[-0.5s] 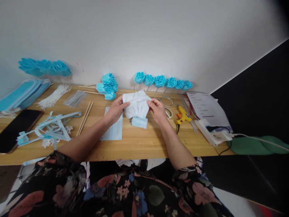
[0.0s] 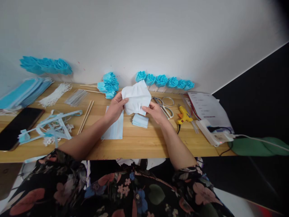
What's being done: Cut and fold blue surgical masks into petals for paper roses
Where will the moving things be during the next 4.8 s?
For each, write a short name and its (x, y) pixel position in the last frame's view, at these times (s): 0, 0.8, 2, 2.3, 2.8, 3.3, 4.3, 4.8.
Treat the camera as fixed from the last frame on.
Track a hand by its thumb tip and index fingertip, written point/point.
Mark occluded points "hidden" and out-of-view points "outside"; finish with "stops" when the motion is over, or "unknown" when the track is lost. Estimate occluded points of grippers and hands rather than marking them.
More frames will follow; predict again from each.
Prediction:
pale blue pleated mask sheet: (136, 98) (142, 104) (142, 103) (142, 102) (143, 100) (135, 116) (136, 110) (136, 110)
left hand: (130, 99)/(129, 91) (135, 111)/(137, 100) (130, 96)/(127, 101) (132, 100)/(133, 98) (131, 99)/(130, 97) (133, 105)/(141, 108) (133, 101)/(132, 107) (130, 98)/(130, 102)
right hand: (142, 106)/(142, 106) (153, 98)/(149, 100) (158, 95)/(156, 100) (158, 95)/(157, 102) (161, 94)/(161, 102) (149, 101)/(149, 106) (145, 103)/(147, 109) (149, 101)/(149, 107)

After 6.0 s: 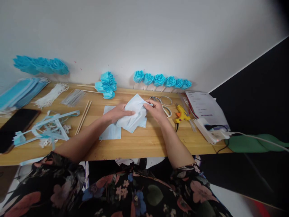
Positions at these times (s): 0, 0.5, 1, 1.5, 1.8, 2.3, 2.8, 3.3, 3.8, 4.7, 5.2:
pale blue pleated mask sheet: (134, 113) (140, 105) (135, 102) (138, 100) (139, 100) (139, 96) (139, 96) (139, 97) (140, 96) (145, 100) (144, 100)
left hand: (137, 113)/(136, 111) (135, 109)/(134, 107) (130, 100)/(126, 100) (127, 96)/(127, 96) (131, 102)/(131, 97) (130, 100)/(129, 96) (129, 99)/(128, 95) (131, 101)/(129, 96) (131, 101)/(129, 97) (137, 110)/(137, 101) (137, 110)/(135, 107)
right hand: (144, 104)/(142, 104) (154, 95)/(152, 98) (152, 96)/(149, 101) (156, 94)/(155, 99) (157, 94)/(155, 98) (155, 94)/(153, 100) (147, 100)/(146, 100) (153, 96)/(152, 97) (156, 95)/(154, 96) (145, 101)/(147, 96) (145, 101)/(147, 95)

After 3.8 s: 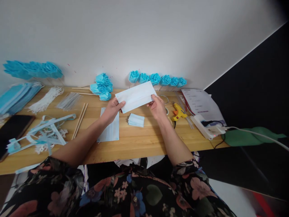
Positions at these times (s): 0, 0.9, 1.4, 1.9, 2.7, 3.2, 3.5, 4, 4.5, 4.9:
pale blue pleated mask sheet: (136, 96) (141, 100) (141, 100) (140, 100) (139, 102) (139, 102) (137, 99) (141, 98) (135, 106) (133, 110)
left hand: (127, 101)/(126, 98) (134, 110)/(133, 102) (134, 110)/(132, 107) (134, 110)/(132, 107) (134, 111)/(132, 105) (134, 110)/(132, 105) (132, 108)/(130, 102) (129, 104)/(131, 101) (125, 100)/(133, 101) (131, 107)/(132, 105)
right hand: (151, 94)/(150, 95) (141, 101)/(143, 96) (141, 101)/(144, 95) (141, 101)/(143, 95) (138, 103)/(141, 97) (150, 94)/(149, 95) (148, 96)/(143, 99) (144, 99)/(144, 100) (139, 105)/(138, 106) (136, 110)/(135, 110)

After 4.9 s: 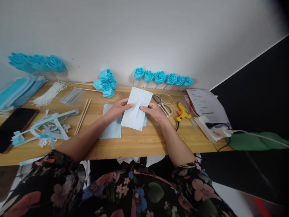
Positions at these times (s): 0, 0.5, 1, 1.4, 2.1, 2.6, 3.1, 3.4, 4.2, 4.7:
pale blue pleated mask sheet: (137, 108) (135, 107) (135, 107) (136, 106) (137, 109) (135, 95) (136, 98) (132, 99) (130, 102) (134, 106)
left hand: (134, 105)/(136, 103) (134, 104)/(134, 104) (134, 104)/(134, 104) (134, 103)/(133, 104) (138, 110)/(137, 108) (122, 92)/(120, 94) (122, 91)/(120, 93) (116, 86)/(121, 89) (133, 103)/(132, 100) (134, 103)/(133, 103)
right hand: (139, 108)/(138, 108) (141, 104)/(141, 108) (143, 102)/(145, 107) (144, 101)/(146, 106) (146, 99)/(147, 100) (149, 98)/(148, 97) (150, 98)/(148, 98) (146, 100)/(148, 101) (140, 103)/(138, 104) (142, 102)/(144, 105)

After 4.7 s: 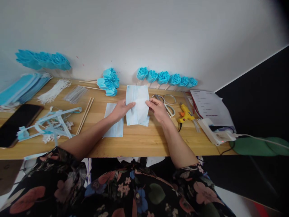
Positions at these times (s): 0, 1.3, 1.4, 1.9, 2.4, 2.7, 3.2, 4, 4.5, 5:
pale blue pleated mask sheet: (137, 105) (136, 110) (137, 110) (132, 104) (131, 104) (131, 105) (132, 104) (135, 112) (136, 108) (136, 107)
left hand: (137, 103)/(136, 102) (137, 101)/(138, 103) (137, 102)/(138, 104) (130, 95)/(131, 95) (128, 92)/(128, 92) (124, 90)/(124, 91) (132, 96)/(133, 95) (136, 103)/(136, 104) (136, 104)/(137, 102) (136, 104)/(136, 99)
right hand: (145, 102)/(147, 105) (144, 102)/(146, 106) (145, 101)/(146, 106) (146, 102)/(143, 106) (140, 108)/(142, 111) (141, 107)/(143, 111) (141, 107)/(143, 111) (146, 101)/(145, 107) (142, 105)/(144, 108) (144, 103)/(145, 106)

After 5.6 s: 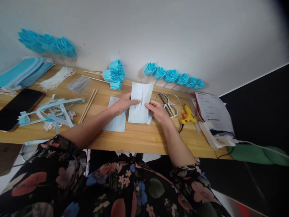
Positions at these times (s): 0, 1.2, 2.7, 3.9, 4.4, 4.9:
right hand: (145, 104)/(144, 106) (144, 105)/(144, 101) (144, 105)/(143, 101) (147, 102)/(146, 100) stops

